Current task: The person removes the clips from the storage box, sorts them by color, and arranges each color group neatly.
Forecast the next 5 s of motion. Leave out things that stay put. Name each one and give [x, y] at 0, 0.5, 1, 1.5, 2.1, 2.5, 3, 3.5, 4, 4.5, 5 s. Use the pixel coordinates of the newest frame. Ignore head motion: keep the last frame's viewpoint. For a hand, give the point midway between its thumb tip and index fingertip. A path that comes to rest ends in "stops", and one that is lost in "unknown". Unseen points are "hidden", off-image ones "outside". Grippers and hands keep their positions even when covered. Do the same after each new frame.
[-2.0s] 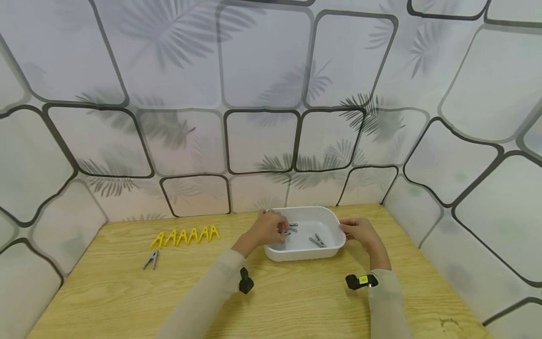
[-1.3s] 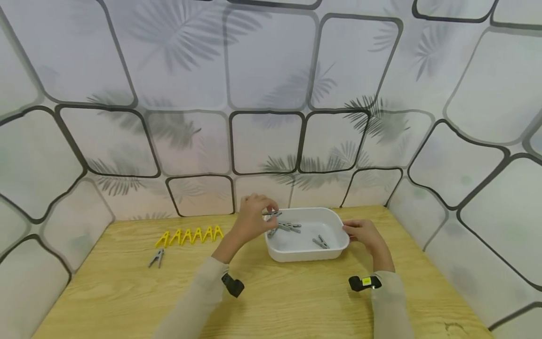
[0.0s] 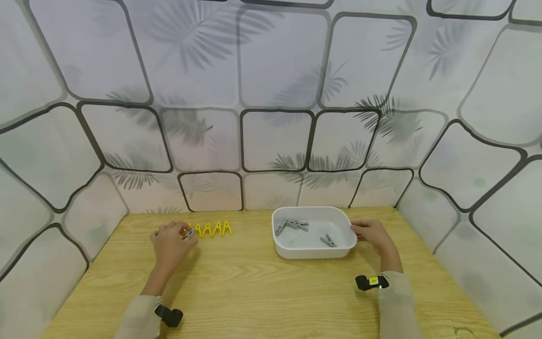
gray clothes clip: [189, 234] [184, 242] [181, 244] [182, 245] [180, 248] stops
left hand: [192, 233] [185, 242] [183, 243] [184, 242] [198, 232] [227, 219] [268, 214] [308, 219] [323, 230] [325, 234] [325, 237]

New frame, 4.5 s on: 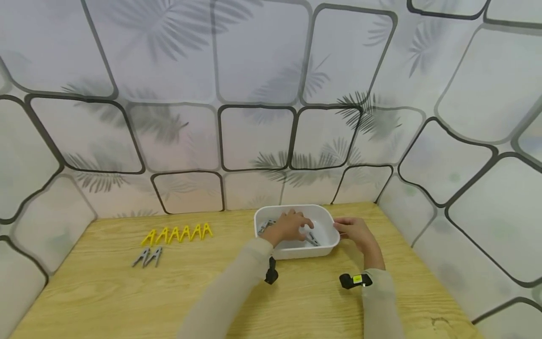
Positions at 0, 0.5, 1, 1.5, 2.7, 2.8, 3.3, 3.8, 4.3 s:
gray clothes clip: [312, 239] [311, 239] [307, 237] [300, 230] [246, 202] [240, 202] [206, 210] [185, 216] [174, 237]
left hand: [309, 233] [308, 236] [302, 236] [294, 229] [241, 208] [235, 208] [202, 216] [183, 223] [172, 243]

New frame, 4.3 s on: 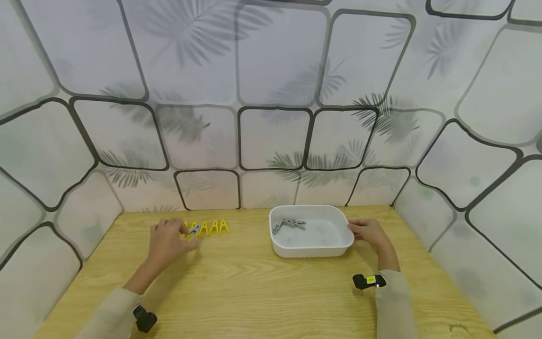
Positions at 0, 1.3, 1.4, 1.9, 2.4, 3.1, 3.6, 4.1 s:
gray clothes clip: [194, 231] [186, 245] stops
left hand: [191, 237] [183, 254] [183, 254] [189, 248] [199, 234] [246, 218] [278, 217] [300, 219]

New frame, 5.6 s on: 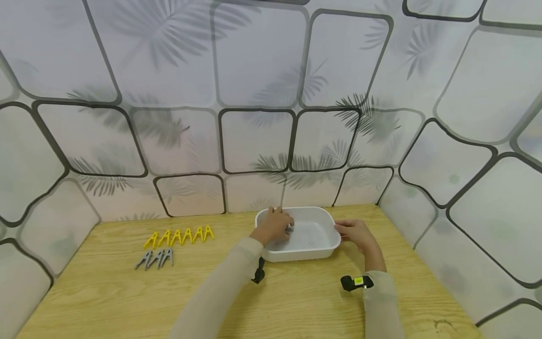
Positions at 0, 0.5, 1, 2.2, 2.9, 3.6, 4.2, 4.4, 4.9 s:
gray clothes clip: [290, 228] [289, 228] [288, 226] [259, 213] [211, 213] [186, 229] [179, 240] [179, 243] [175, 251]
left hand: [291, 231] [291, 234] [288, 229] [257, 214] [210, 216] [185, 231] [178, 244] [177, 246] [177, 250]

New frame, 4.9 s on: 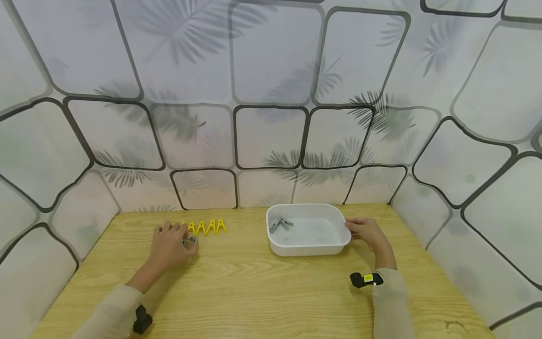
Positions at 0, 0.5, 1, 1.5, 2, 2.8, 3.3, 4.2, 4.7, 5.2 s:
left hand: [191, 242] [189, 247] [189, 250] [190, 251] [191, 251] [210, 228] [247, 217] [286, 219] [291, 223] [290, 224]

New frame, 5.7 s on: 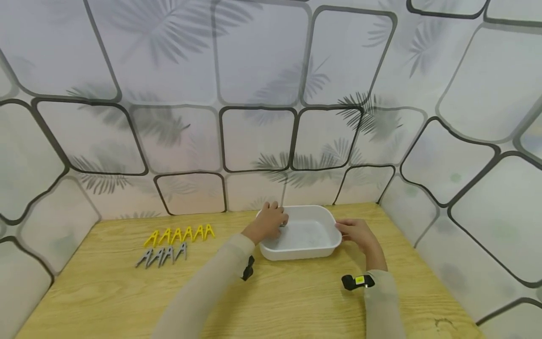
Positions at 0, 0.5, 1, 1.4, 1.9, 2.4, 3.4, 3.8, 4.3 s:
gray clothes clip: [282, 223] [281, 222] [272, 215] [252, 211] [219, 211] [199, 223] [188, 245] [191, 249] [192, 249]
left hand: [280, 228] [281, 224] [270, 218] [250, 213] [216, 214] [199, 226] [190, 246] [189, 250] [189, 254]

